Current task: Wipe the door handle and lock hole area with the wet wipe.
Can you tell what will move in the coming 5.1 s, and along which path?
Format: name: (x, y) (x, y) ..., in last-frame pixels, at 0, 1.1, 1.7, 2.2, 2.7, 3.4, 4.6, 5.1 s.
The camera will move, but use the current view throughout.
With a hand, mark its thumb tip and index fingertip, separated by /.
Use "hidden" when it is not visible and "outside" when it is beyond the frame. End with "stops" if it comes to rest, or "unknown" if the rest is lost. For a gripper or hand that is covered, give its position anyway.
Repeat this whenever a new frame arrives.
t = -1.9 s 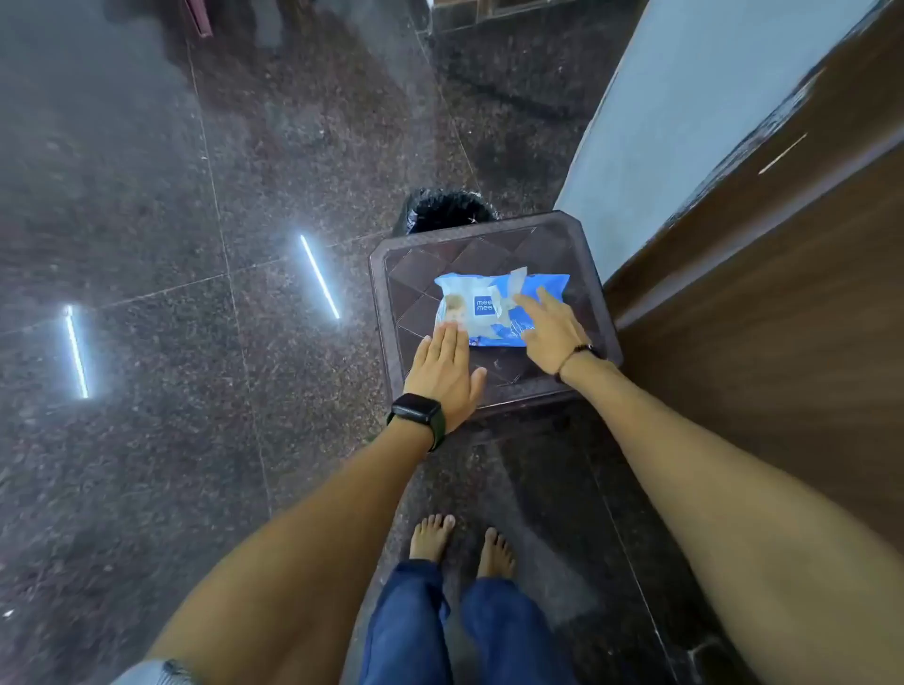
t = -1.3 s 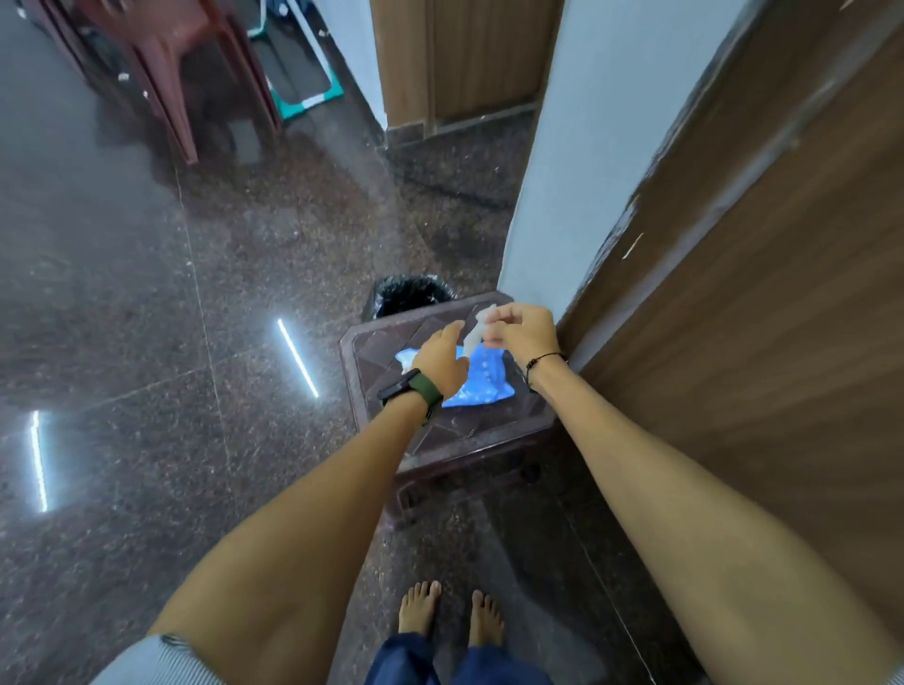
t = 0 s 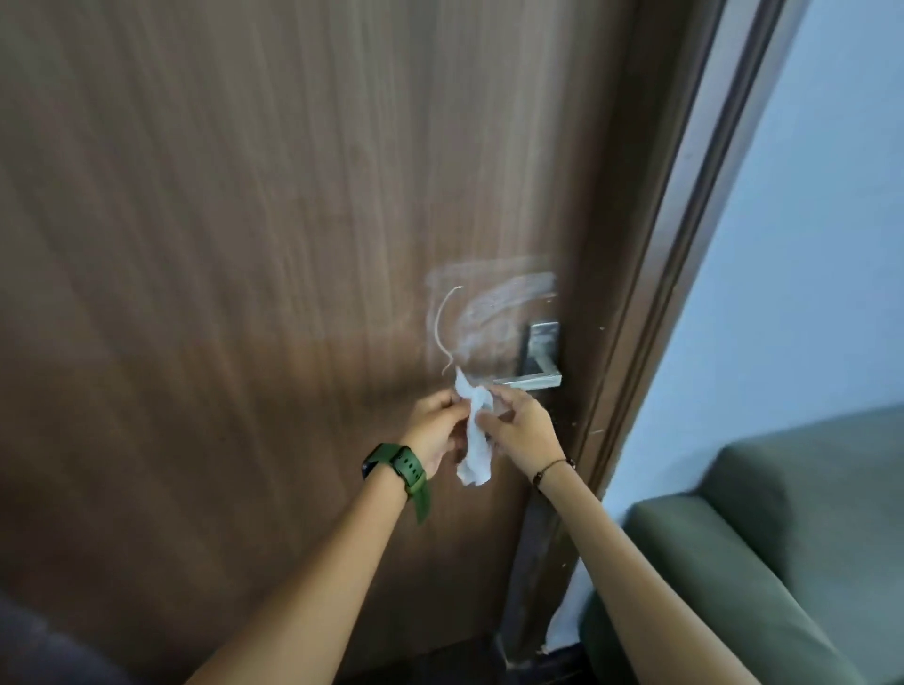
white wet wipe: (475, 431) (537, 357) (548, 357) (547, 372) (543, 359) (552, 382) (550, 400) (527, 401)
left hand: (474, 403)/(484, 406) (503, 377)/(526, 369) (502, 377)/(529, 371) (504, 376)/(530, 372) (503, 377)/(527, 372) (505, 378)/(531, 370) stops
right hand: (480, 413)/(472, 394) (553, 375)/(539, 360) (566, 373)/(552, 368) (563, 402)/(545, 386) (563, 382)/(546, 364) (558, 381)/(556, 362) (578, 386)/(533, 365) (518, 403)/(517, 358)

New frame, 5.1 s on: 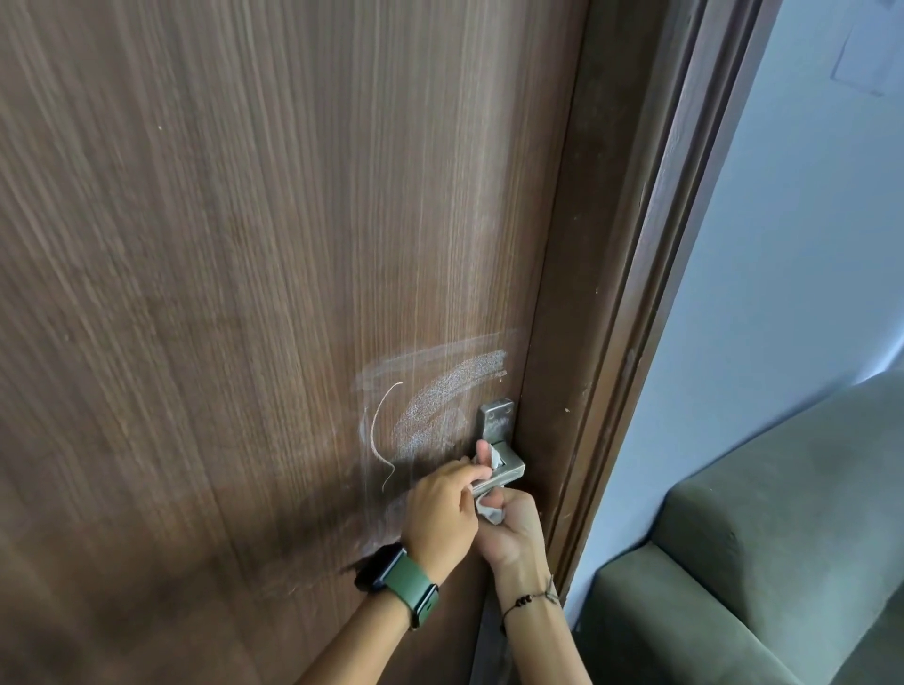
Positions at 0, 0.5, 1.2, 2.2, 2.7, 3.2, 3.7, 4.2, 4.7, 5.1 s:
white wet wipe: (490, 507) (510, 509) (524, 457) (497, 474) (514, 475) (531, 475) (487, 487) (489, 491) (453, 500) (447, 505)
left hand: (462, 483)/(492, 464) (458, 482)/(481, 465) (461, 481)/(485, 463) (433, 491)/(456, 490) (416, 448)/(448, 469) (435, 464)/(466, 478) (451, 486)/(471, 483) (453, 488)/(467, 491) (417, 494)/(440, 487) (434, 491)/(457, 480)
right hand: (479, 510)/(470, 453) (497, 505)/(490, 499) (530, 456)/(524, 439) (514, 489)/(495, 476) (431, 544)/(423, 531) (541, 487)/(535, 448) (497, 496)/(492, 493) (484, 501)/(485, 477) (445, 514)/(445, 480) (438, 510)/(431, 491)

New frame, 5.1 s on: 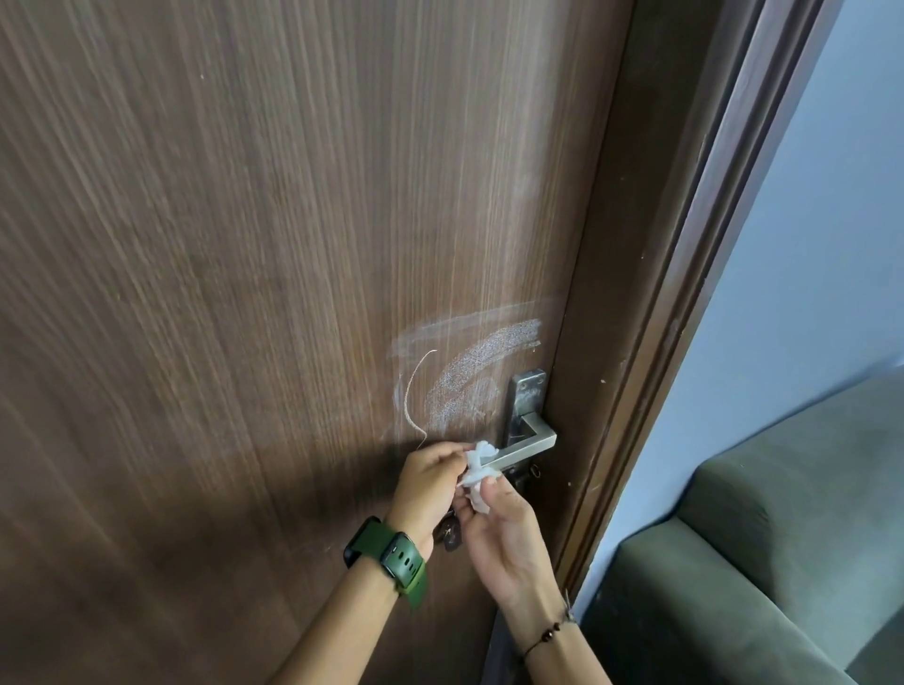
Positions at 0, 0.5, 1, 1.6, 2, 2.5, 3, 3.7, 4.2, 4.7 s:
white wet wipe: (479, 472) (480, 463) (476, 489) (524, 467) (492, 447) (439, 539) (524, 421) (527, 386) (532, 378) (531, 369)
left hand: (466, 458)/(490, 448) (468, 464)/(492, 446) (466, 474)/(491, 465) (478, 460)/(485, 453) (477, 460)/(480, 431) (477, 463)/(484, 456) (476, 462)/(488, 454) stops
right hand: (471, 477)/(463, 458) (476, 459)/(468, 484) (476, 483)/(472, 507) (523, 462)/(520, 444) (465, 480)/(461, 452) (430, 529)/(418, 499) (548, 432)/(530, 413) (553, 388)/(540, 373) (544, 390)/(537, 392) (555, 372)/(549, 362)

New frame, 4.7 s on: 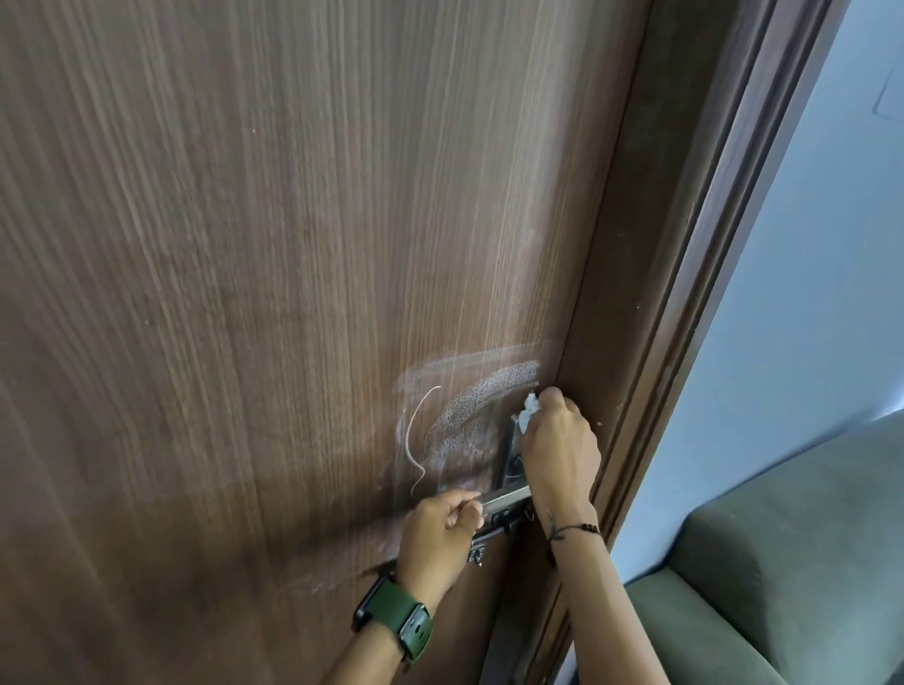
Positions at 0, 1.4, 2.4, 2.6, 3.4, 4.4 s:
white wet wipe: (528, 410) (513, 449) (506, 443) (508, 430) (526, 446) (545, 456)
left hand: (476, 501)/(483, 489) (481, 495)/(485, 506) (481, 498)/(485, 512) stops
right hand: (553, 413)/(546, 403) (531, 449)/(531, 458) (520, 434)/(527, 428) (514, 426)/(521, 430) (542, 451)/(533, 452) (556, 476)/(530, 475)

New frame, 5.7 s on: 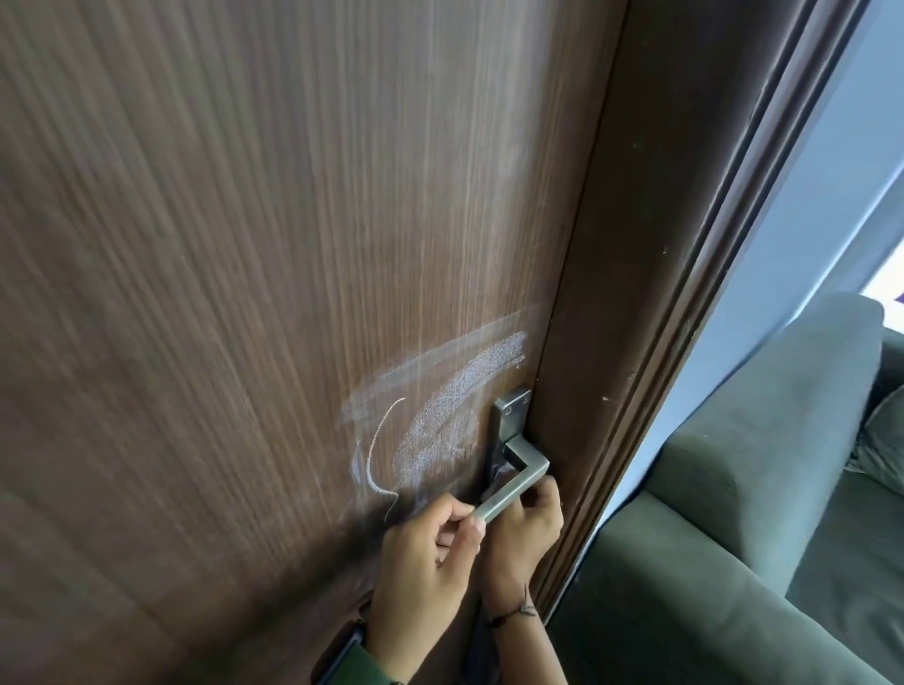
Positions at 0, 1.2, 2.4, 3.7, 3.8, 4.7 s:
white wet wipe: hidden hidden (522, 491) (521, 429) (525, 391) (482, 451)
right hand: (507, 482)/(508, 486) (498, 450)/(502, 461) (510, 497)/(504, 495) (521, 425)/(511, 417) (527, 398)/(528, 375) (495, 441)/(485, 447)

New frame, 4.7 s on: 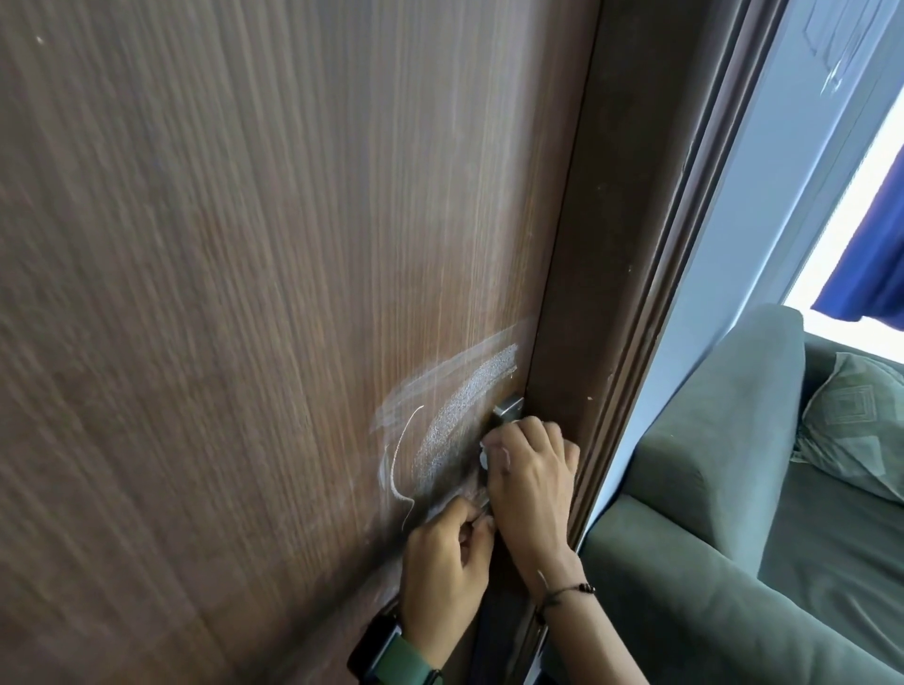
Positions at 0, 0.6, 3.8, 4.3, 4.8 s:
white wet wipe: (486, 456) (517, 510) (452, 384) (437, 359) hidden
brown wooden door with metal handle: (268, 336) (268, 336) (253, 319) (234, 322) (221, 324)
left hand: (485, 516)/(485, 528) (491, 513)/(488, 530) (457, 415)/(435, 421) (445, 407)/(423, 417) (439, 402)/(418, 415)
right hand: (497, 446)/(487, 453) (511, 504)/(512, 496) (454, 384)/(454, 370) (433, 356)/(427, 348) (426, 344)/(416, 342)

